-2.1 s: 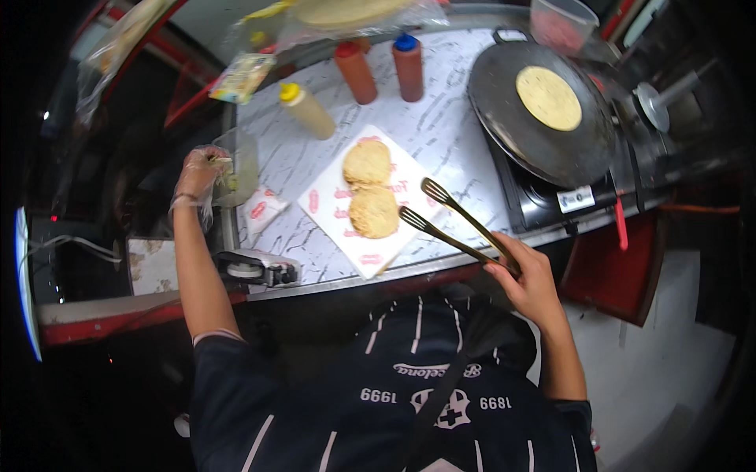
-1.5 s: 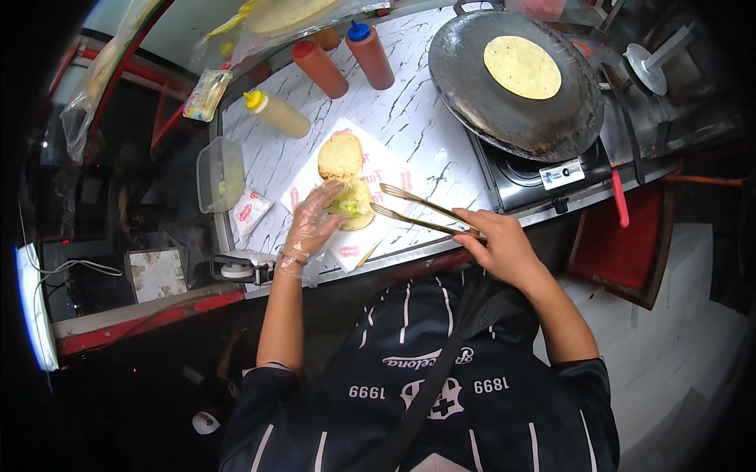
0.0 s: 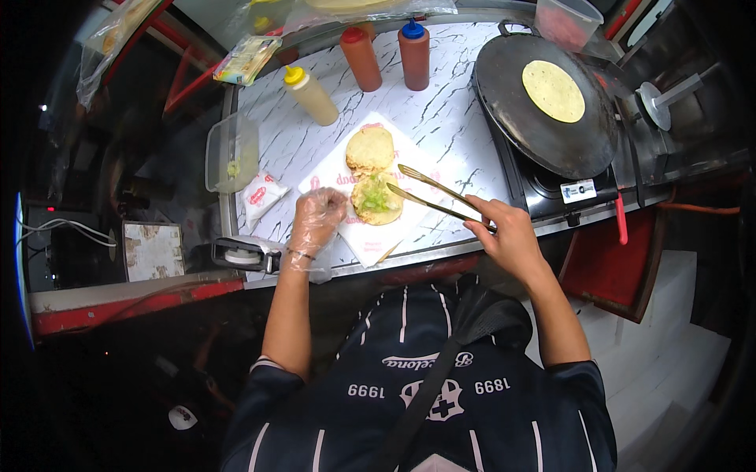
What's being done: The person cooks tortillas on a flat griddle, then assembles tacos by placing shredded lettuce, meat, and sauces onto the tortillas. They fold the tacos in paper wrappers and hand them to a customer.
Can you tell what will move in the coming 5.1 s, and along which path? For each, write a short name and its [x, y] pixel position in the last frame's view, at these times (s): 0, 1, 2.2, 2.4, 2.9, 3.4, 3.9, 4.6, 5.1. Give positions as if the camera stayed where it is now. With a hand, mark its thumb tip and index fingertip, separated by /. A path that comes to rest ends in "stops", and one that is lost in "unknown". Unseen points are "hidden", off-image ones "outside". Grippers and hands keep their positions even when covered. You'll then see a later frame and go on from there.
gold metal tongs: [442, 198] [449, 213] [602, 179] [610, 175] [621, 130] [570, 75] [609, 77] [412, 185] [415, 186]
portion of red meat strips: hidden hidden [593, 74] [593, 74] [593, 74] [577, 63] [598, 59] [376, 187] [377, 199]
left hand: [344, 207]/[344, 200] [367, 209]/[370, 188] [422, 209]/[383, 192] [421, 206]/[410, 181] [357, 218]/[349, 209] [342, 230]/[330, 220] [309, 233]/[302, 224] [347, 200]/[349, 182] [377, 197]/[372, 177]
right hand: [469, 223]/[469, 198] [476, 232]/[473, 213] [621, 218]/[630, 184] [626, 216]/[636, 185] [633, 134]/[629, 146] [578, 81]/[578, 87] [619, 86]/[616, 90] [445, 184]/[447, 188] [443, 185]/[450, 174]

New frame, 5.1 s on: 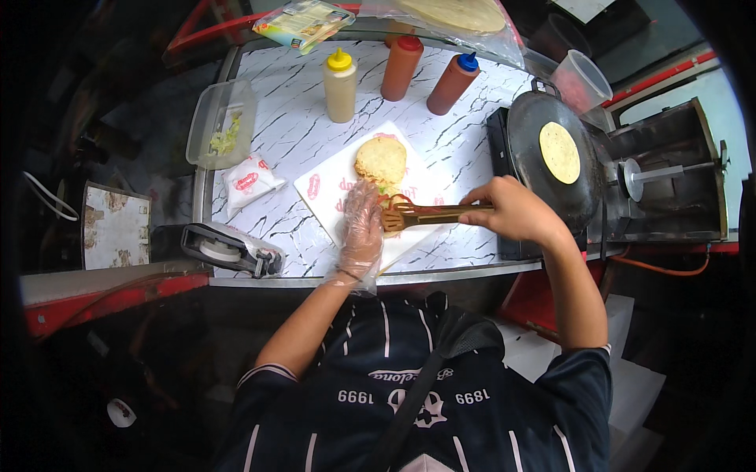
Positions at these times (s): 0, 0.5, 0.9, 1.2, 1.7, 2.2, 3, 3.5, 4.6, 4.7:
gold metal tongs: [435, 214] [451, 215] [434, 213] [431, 221] [616, 180] [582, 149] [577, 153] [604, 152] [439, 225] [440, 227]
portion of red meat strips: hidden hidden hidden hidden hidden [575, 135] [571, 133] [597, 124] [384, 209] [385, 212]
left hand: [377, 211]/[378, 189] [365, 210]/[364, 187] [358, 206]/[358, 184] [338, 204]/[342, 183] [365, 212]/[355, 185] [367, 215]/[358, 183] [389, 174]/[376, 142] [309, 220]/[290, 195] [365, 204]/[368, 184] [362, 203]/[366, 183]
right hand: [465, 220]/[469, 209] [473, 230]/[475, 219] [460, 234]/[456, 210] [461, 243]/[455, 211] [615, 201]/[619, 195] [582, 167]/[585, 162] [583, 162]/[576, 166] [611, 170]/[606, 167] [462, 260]/[464, 236] [464, 260]/[466, 237]

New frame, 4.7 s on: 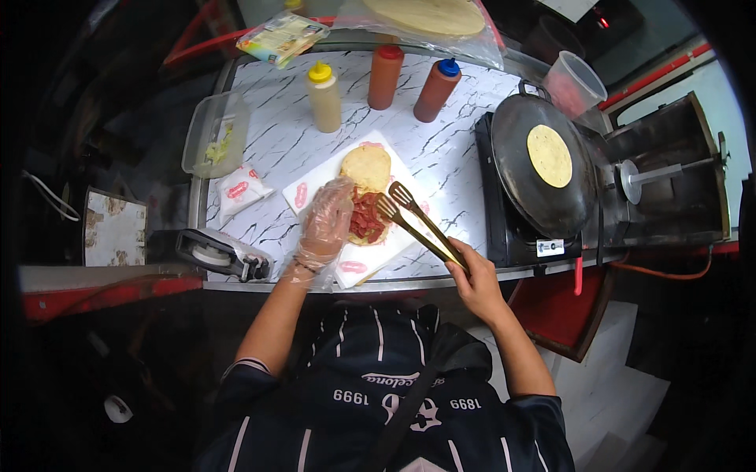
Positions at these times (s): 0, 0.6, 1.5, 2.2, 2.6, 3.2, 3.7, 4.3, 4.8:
gold metal tongs: [424, 229] [620, 197] [585, 147] [588, 158] [589, 165] [596, 148] [540, 178] [409, 227] [452, 192]
left hand: [346, 206]/[350, 186] [293, 206]/[283, 185] [345, 166]/[326, 132] [430, 88]/[413, 54] [256, 169]/[243, 143] [260, 237]/[250, 212] [327, 212]/[321, 190] [345, 208]/[350, 190] [339, 206]/[345, 189]
right hand: [448, 263]/[451, 239] [625, 231]/[617, 220] [574, 152]/[566, 155] [601, 164]/[593, 159] [587, 170]/[580, 177] [599, 159]/[594, 159] [571, 217]/[560, 205] [438, 262]/[439, 234] [462, 217]/[467, 201]

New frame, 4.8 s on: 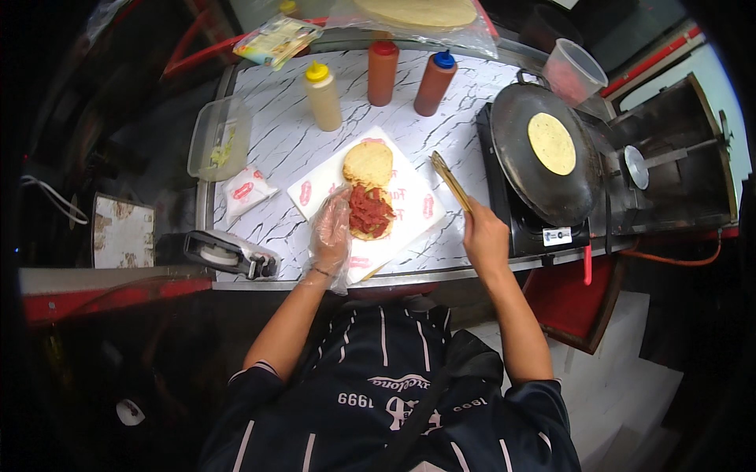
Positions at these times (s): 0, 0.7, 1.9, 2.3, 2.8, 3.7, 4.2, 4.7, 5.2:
gold metal tongs: [455, 188] [577, 199] [596, 213] [603, 219] stops
blue-capped red sauce bottle: [435, 84] [435, 84] [435, 84] [435, 84] [433, 133] [400, 124] [403, 184] [415, 102] [414, 76]
left hand: [344, 207]/[349, 190] [377, 227]/[372, 197] [291, 342]/[288, 343] [271, 341]/[271, 333] [268, 350]/[269, 345] [271, 339]/[270, 335] [264, 321]/[266, 309] [263, 322]/[263, 323] [282, 360]/[281, 359]
right hand: [467, 212]/[471, 197] [594, 243]/[602, 217] [604, 232]/[612, 228] [417, 144]/[447, 118] [474, 145]/[485, 124] [410, 132]/[434, 105] [408, 199]/[440, 159] [435, 89]/[415, 88] [418, 94]/[417, 95]

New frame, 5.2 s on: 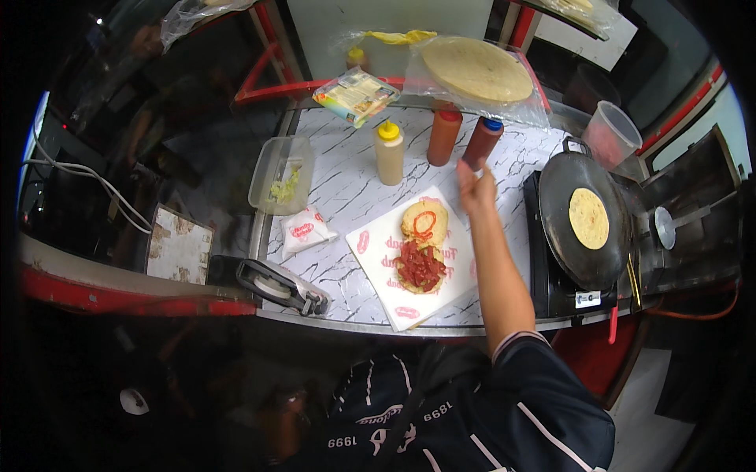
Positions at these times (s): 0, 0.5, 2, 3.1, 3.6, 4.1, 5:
red-capped orange sauce bottle: [443, 137] [442, 159] [469, 259] [459, 250] [485, 227] [486, 205] [471, 201]
left hand: [304, 386]/[303, 385] [302, 383]/[301, 378] [296, 341]/[297, 344] [291, 355]/[296, 351] [292, 354]/[289, 347] [293, 357]/[291, 351] [294, 367]/[293, 354]
right hand: [476, 156]/[474, 155] [427, 196]/[452, 167] [489, 250]/[511, 235] [470, 251]/[493, 223] [498, 227]/[533, 172] [484, 211]/[507, 179] [469, 206]/[496, 179]

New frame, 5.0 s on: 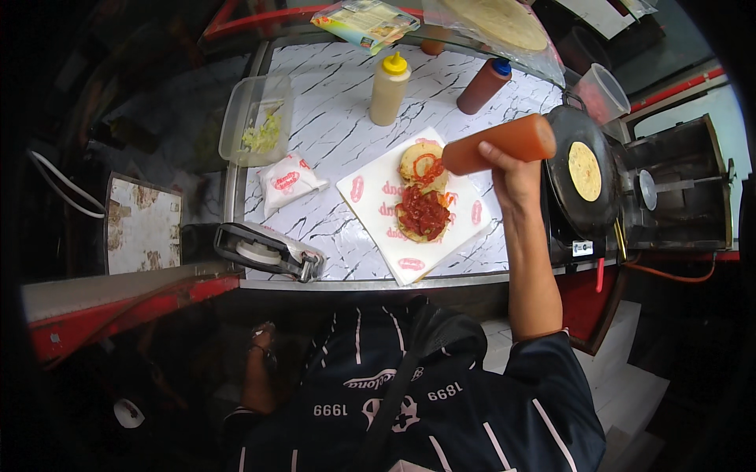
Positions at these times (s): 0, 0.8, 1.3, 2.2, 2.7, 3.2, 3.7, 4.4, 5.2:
red-capped orange sauce bottle: [496, 145] [499, 162] [511, 172] [440, 114] [439, 76] stops
yellow-capped mayonnaise bottle: [389, 91] [389, 91] [389, 91] [389, 91] [389, 91] [381, 127] [527, 216] [499, 209] [497, 206]
left hand: [277, 337]/[273, 323] [272, 338]/[275, 326] [276, 319]/[274, 317] [267, 319]/[270, 318] [274, 335]/[272, 330] [276, 299]/[273, 294] [275, 311]/[266, 296] [278, 323]/[276, 319] [278, 324]/[274, 319]
right hand: [478, 150]/[505, 124] [481, 164]/[502, 142] [490, 177]/[517, 149] [442, 93]/[454, 89] [392, 100]/[418, 67] [401, 166]/[429, 114] [504, 226]/[519, 174] [499, 210]/[515, 186] [500, 203]/[518, 176]

